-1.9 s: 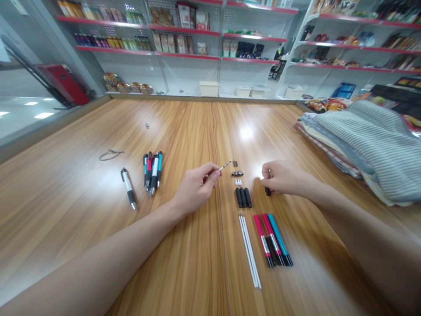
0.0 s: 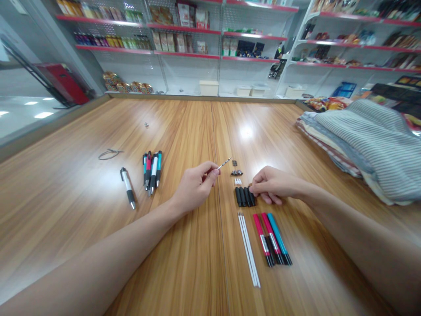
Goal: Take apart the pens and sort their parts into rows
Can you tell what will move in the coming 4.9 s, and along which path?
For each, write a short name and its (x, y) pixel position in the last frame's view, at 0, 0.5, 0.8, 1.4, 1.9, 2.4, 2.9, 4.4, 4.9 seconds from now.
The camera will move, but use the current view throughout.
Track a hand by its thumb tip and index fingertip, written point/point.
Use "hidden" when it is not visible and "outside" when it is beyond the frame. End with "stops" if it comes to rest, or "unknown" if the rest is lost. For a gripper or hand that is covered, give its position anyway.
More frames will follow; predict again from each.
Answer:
small metal spring: (226, 162) (226, 161) (226, 161) (228, 163) (228, 163) (228, 163) (228, 164) (235, 173) (246, 165)
white ink refill: (219, 168) (219, 168) (219, 168) (220, 169) (220, 169) (220, 169) (221, 169) (226, 176) (225, 173)
left hand: (219, 172)/(220, 178) (219, 173)/(220, 178) (218, 172)/(220, 178) (220, 173)/(220, 179) (220, 173)/(221, 178) (220, 173)/(220, 178) (220, 174)/(221, 178) (225, 181)/(225, 186) (223, 178)/(223, 183)
right hand: (251, 192)/(260, 199) (252, 193)/(258, 198) (253, 193)/(258, 198) (253, 190)/(258, 196) (248, 190)/(264, 197) (250, 190)/(262, 197) (252, 191)/(258, 196) (253, 163)/(250, 164) (249, 166)/(247, 164)

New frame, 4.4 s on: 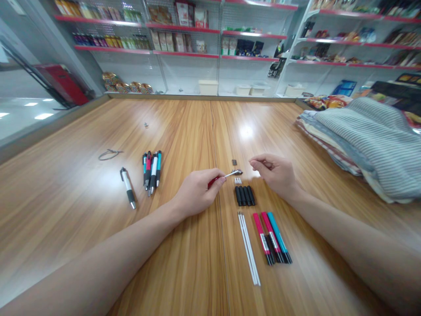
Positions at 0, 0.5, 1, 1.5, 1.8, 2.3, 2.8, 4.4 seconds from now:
small metal spring: (234, 172) (246, 164) (241, 157) (238, 161) (238, 162) (237, 162) (236, 161) (228, 163)
white ink refill: (226, 176) (225, 173) (224, 169) (223, 168) (223, 168) (223, 168) (223, 167) (221, 156)
left hand: (225, 180)/(225, 185) (223, 178)/(223, 183) (222, 173)/(222, 180) (221, 173)/(221, 179) (221, 173)/(221, 179) (221, 173)/(221, 179) (220, 173)/(222, 179) (222, 160)/(222, 169)
right hand: (253, 162)/(250, 163) (249, 165)/(246, 163) (244, 154)/(245, 156) (241, 159)/(242, 163) (242, 162)/(240, 163) (240, 160)/(243, 163) (240, 161)/(241, 163) (239, 163)/(237, 163)

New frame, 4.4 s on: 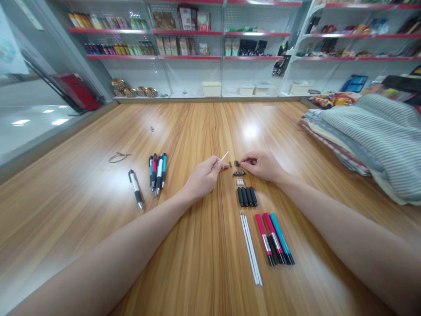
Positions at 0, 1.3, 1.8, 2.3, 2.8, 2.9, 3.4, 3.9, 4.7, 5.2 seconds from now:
right hand: (242, 164)/(240, 165) (243, 164)/(241, 165) (242, 164)/(240, 163) (242, 165)/(238, 161) (241, 165)/(240, 161) (241, 165)/(240, 162) (243, 162)/(241, 162) (242, 163)/(241, 163) (243, 163)/(240, 163) (261, 152)/(257, 153)

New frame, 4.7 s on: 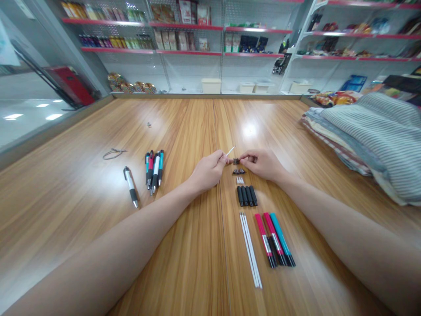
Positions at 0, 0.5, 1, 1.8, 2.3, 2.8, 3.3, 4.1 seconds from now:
white ink refill: (229, 153) (223, 152) (228, 175) (242, 178) (247, 167) (231, 213) (233, 213) (230, 241)
left hand: (230, 157)/(229, 165) (225, 156)/(227, 166) (228, 180)/(229, 191) (234, 187)/(233, 197) (229, 181)/(228, 193) (240, 199)/(235, 202) (236, 197)/(230, 190) (234, 221)/(233, 219)
right hand: (242, 161)/(240, 162) (261, 150)/(257, 151) (258, 170)/(255, 169) (253, 166)/(255, 175) (262, 156)/(261, 166) (239, 189)/(241, 191) (251, 161)/(248, 171) (249, 162)/(248, 173)

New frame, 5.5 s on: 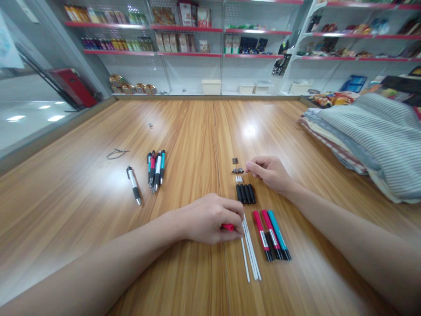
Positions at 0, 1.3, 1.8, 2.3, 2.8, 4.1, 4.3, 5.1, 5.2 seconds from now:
white ink refill: (245, 255) (248, 251) (245, 246) stops
red pen barrel: (228, 227) (231, 234) (222, 195) (228, 200) (228, 167) (226, 166) (222, 161) (230, 162) (228, 161)
left hand: (240, 237)/(242, 239) (232, 232)/(251, 234) (242, 210)/(250, 185) (238, 212)/(243, 171) (215, 167)/(220, 165) (211, 164)/(217, 162) (207, 161)/(213, 159) (224, 172)/(227, 170) (224, 171)/(225, 170)
right hand: (247, 163)/(245, 173) (247, 164)/(246, 174) (248, 166)/(245, 170) (231, 205)/(226, 199) (245, 172)/(242, 168) (240, 174)/(236, 170) (246, 167)/(241, 166) (246, 166)/(245, 166) (247, 165)/(245, 167)

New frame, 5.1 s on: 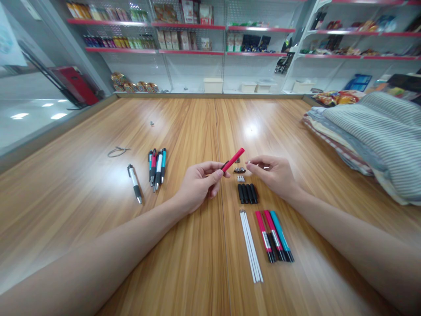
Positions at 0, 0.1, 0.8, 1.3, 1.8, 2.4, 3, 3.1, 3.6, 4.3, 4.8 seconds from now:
small white pen plunger: (247, 163) (247, 164) (247, 175) (250, 180) (247, 179) stops
right hand: (249, 165)/(247, 165) (249, 164)/(247, 166) (250, 172)/(256, 178) (250, 174)/(255, 182) (250, 174)/(252, 180) (247, 175)/(250, 179) (248, 175)/(249, 179) (248, 175)/(249, 179) (248, 175)/(248, 177) stops

